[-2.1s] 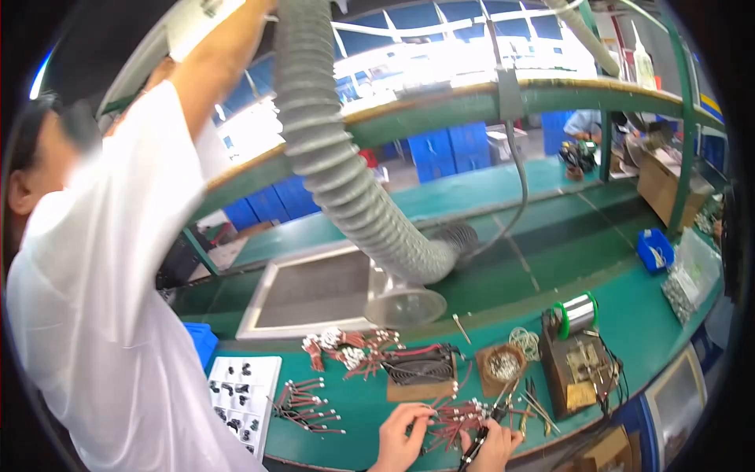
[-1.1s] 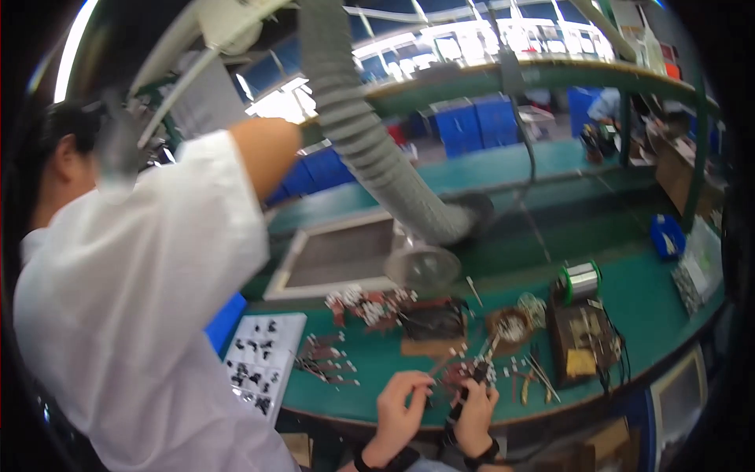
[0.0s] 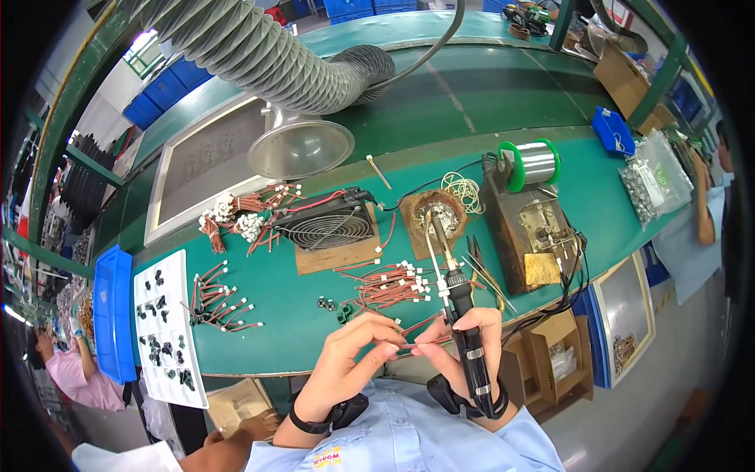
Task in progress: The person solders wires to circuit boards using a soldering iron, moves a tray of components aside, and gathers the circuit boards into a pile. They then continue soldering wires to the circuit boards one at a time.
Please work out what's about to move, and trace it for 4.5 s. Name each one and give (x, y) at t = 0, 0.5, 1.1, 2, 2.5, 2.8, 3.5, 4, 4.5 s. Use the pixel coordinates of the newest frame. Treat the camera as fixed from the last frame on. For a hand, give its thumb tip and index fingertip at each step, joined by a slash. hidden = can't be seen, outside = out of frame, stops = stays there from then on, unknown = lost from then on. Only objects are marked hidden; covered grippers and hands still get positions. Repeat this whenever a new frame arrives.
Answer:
black soldering iron with solder feed tube: (461, 301) (436, 303) (387, 326) (384, 330) (400, 325) (421, 320) (386, 322) (363, 329) (364, 328)
small green circuit board with red lead: hidden hidden hidden hidden (349, 330) (349, 330) (340, 357) stops
red and black wire with white connector: (425, 342) (407, 338) (369, 351) (368, 354) (373, 356) (380, 355) (350, 367) (337, 371) (338, 372)
left hand: (394, 346)/(397, 340) (386, 355)/(391, 343) (361, 354)/(360, 342) (362, 363)/(362, 354) (361, 360)/(360, 353) (352, 362)/(354, 351) (322, 355)/(336, 336) (318, 349)/(335, 340) (317, 349)/(337, 339)
right hand: (421, 347)/(456, 324) (392, 349)/(426, 320) (373, 362)/(373, 349) (382, 367)/(373, 353) (381, 362)/(388, 346) (385, 359)/(404, 347) (360, 367)/(381, 344) (334, 375)/(354, 355) (343, 374)/(351, 356)

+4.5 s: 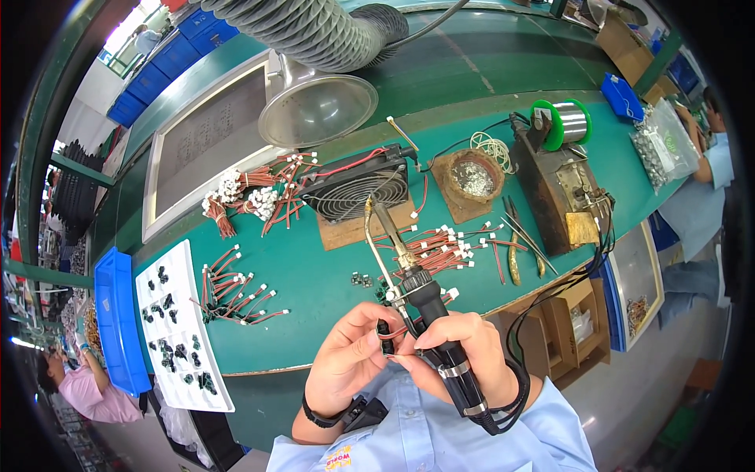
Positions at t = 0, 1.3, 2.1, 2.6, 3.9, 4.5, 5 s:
black soldering iron with solder feed tube: (427, 302) (426, 301) (526, 282) (511, 308) (451, 359) (454, 363) (465, 366)
small green circuit board with red lead: (385, 337) (384, 345) (356, 318) (353, 300) (359, 303) (357, 303) (350, 304)
red and black wire with white connector: (399, 356) (406, 354) (408, 315) (391, 286) stops
left hand: (370, 333)/(389, 319) (372, 347)/(383, 332) (343, 312)/(353, 309) (351, 302)/(354, 298) (363, 306)/(351, 305) (360, 308)/(355, 301) (354, 308)/(351, 304)
right hand: (403, 358)/(422, 336) (404, 361)/(422, 334) (497, 354)/(525, 294) (495, 380)/(525, 309) (449, 387)/(449, 364) (450, 391)/(451, 367) (462, 394)/(470, 361)

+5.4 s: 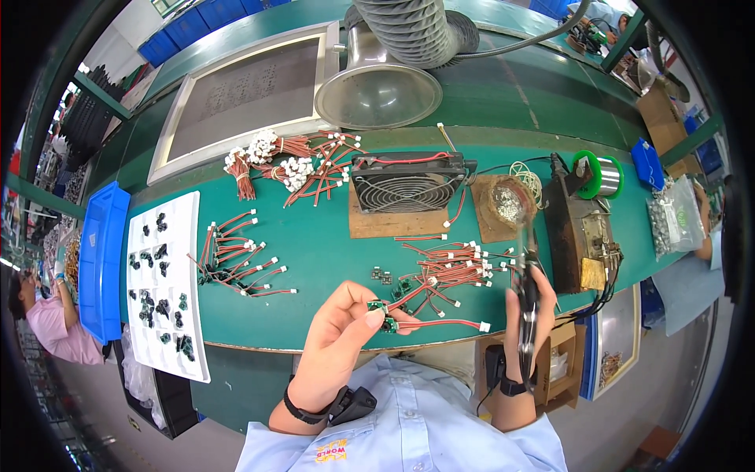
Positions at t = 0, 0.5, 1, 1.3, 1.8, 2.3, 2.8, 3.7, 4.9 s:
black soldering iron with solder feed tube: (527, 289) (467, 379) (463, 379) (466, 378) (531, 286) (463, 294) (470, 296) (461, 329) (498, 306)
small green circuit board with red lead: (382, 315) (382, 305) (385, 306) (386, 306) (355, 306) (242, 287) stops
red and black wire with white connector: (442, 322) (432, 292) (432, 295) (432, 295) (402, 297) (269, 286) stops
red and black wire with white connector: hidden hidden hidden hidden hidden hidden (430, 312) (438, 352) (459, 336)
left hand: (376, 311)/(378, 309) (378, 307)/(379, 293) (383, 310)/(383, 294) (382, 309)/(382, 295) (346, 306)/(348, 297) (251, 289)/(238, 277) (400, 323)/(405, 305) (427, 363)/(432, 354) (399, 349)/(408, 324)
right hand: (512, 301)/(538, 276) (455, 412)/(473, 385) (452, 417)/(469, 385) (457, 414)/(476, 382) (511, 291)/(533, 265) (439, 309)/(452, 298) (437, 319)/(458, 303) (443, 364)/(452, 348) (460, 340)/(492, 318)

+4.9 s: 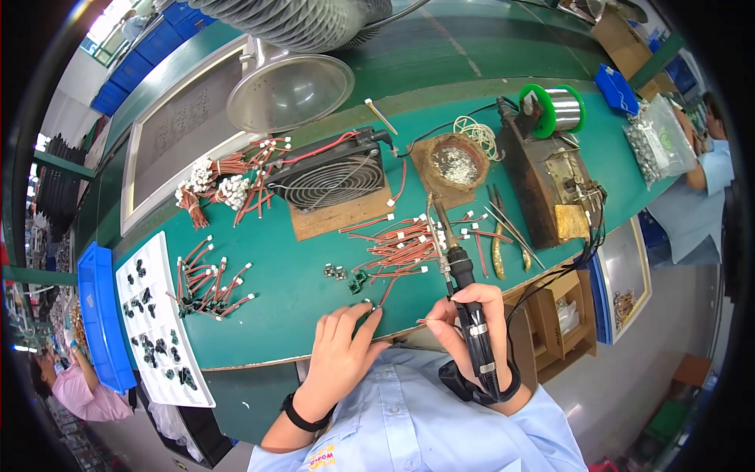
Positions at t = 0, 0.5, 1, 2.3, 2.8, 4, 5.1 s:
black soldering iron with solder feed tube: (462, 281) (452, 282) (417, 301) (403, 309) (402, 307) (412, 291) (422, 359)
small green circuit board: (368, 306) (370, 349) (357, 367) (361, 369) (363, 367) (366, 359) (328, 307)
red and black wire with white connector: (425, 321) (408, 337) (386, 366) (376, 367) (378, 366) (389, 347) (372, 280)
left hand: (376, 340)/(377, 314) (375, 361)/(372, 342) (347, 357)/(366, 344) (346, 357)/(364, 347) (346, 358)/(363, 346) (362, 355)/(362, 343) (339, 306)/(330, 304)
right hand: (429, 324)/(456, 296) (420, 340)/(449, 305) (385, 371)/(411, 343) (372, 371)/(391, 352) (377, 369)/(389, 348) (385, 355)/(401, 325) (425, 390)/(429, 364)

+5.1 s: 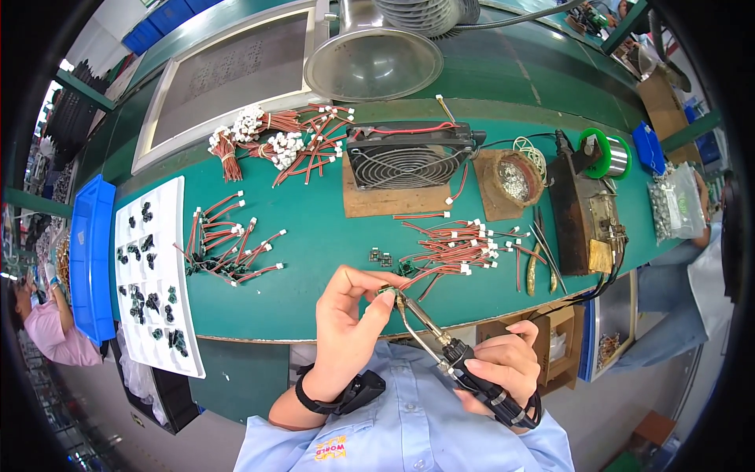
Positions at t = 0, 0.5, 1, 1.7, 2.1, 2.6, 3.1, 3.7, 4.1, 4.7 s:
black soldering iron with solder feed tube: (459, 360) (460, 358) (459, 360) (479, 365) (533, 265) (461, 367) (456, 366) (536, 298) (493, 276) (495, 261)
small green circuit board: (388, 294) (390, 294) (390, 293) (394, 292) (395, 317) (390, 298) (388, 298) (392, 301) (321, 302) (340, 298)
red and black wire with white connector: (429, 274) (431, 274) (430, 273) (433, 270) (444, 303) (432, 272) (433, 274) (434, 276) (355, 273) (370, 267)
left hand: (389, 294)/(379, 290) (393, 294)/(383, 290) (394, 294)/(384, 289) (392, 293)/(383, 290) (384, 307)/(382, 304) (385, 296)/(378, 292) (387, 296)/(379, 293) (382, 298)/(376, 293) (313, 298)/(309, 299) (336, 301)/(326, 290)
right hand: (453, 390)/(468, 365) (454, 389)/(470, 364) (452, 388)/(465, 366) (469, 390)/(488, 362) (518, 271)/(537, 246) (453, 398)/(463, 380) (449, 394)/(456, 379) (508, 318)/(538, 296) (468, 286)/(482, 270) (454, 277)/(476, 268)

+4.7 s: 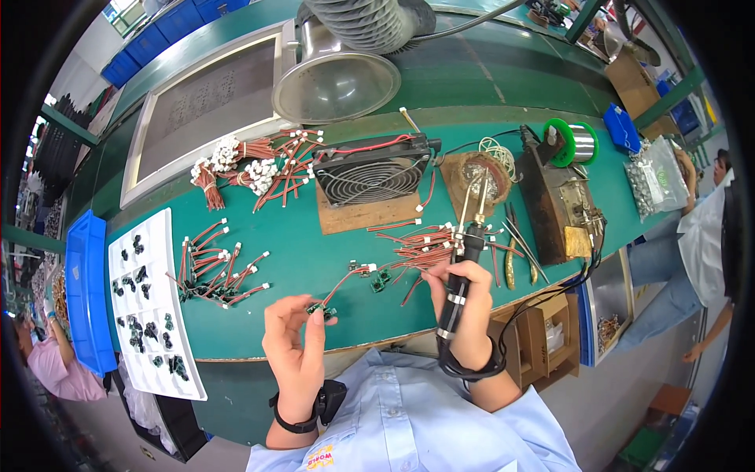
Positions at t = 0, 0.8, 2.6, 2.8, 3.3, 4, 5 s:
black soldering iron with solder feed tube: (467, 260) (459, 292) (439, 292) (441, 293) (442, 293) hidden (439, 289)
small green circuit board: (321, 310) hidden (386, 333) stops
red and black wire with white connector: (346, 278) hidden (400, 330) stops
red and black wire with white connector: (432, 271) (423, 338) (409, 350) (412, 350) (414, 350) hidden (413, 348)
left hand: (318, 313)/(307, 304) (404, 348)/(410, 337) (375, 328)/(389, 313) (374, 329)/(389, 315) stops
right hand: (430, 280)/(448, 269) (426, 337)/(450, 324) (401, 354)/(428, 331) (404, 351)/(432, 333) (408, 350)/(434, 333) unknown

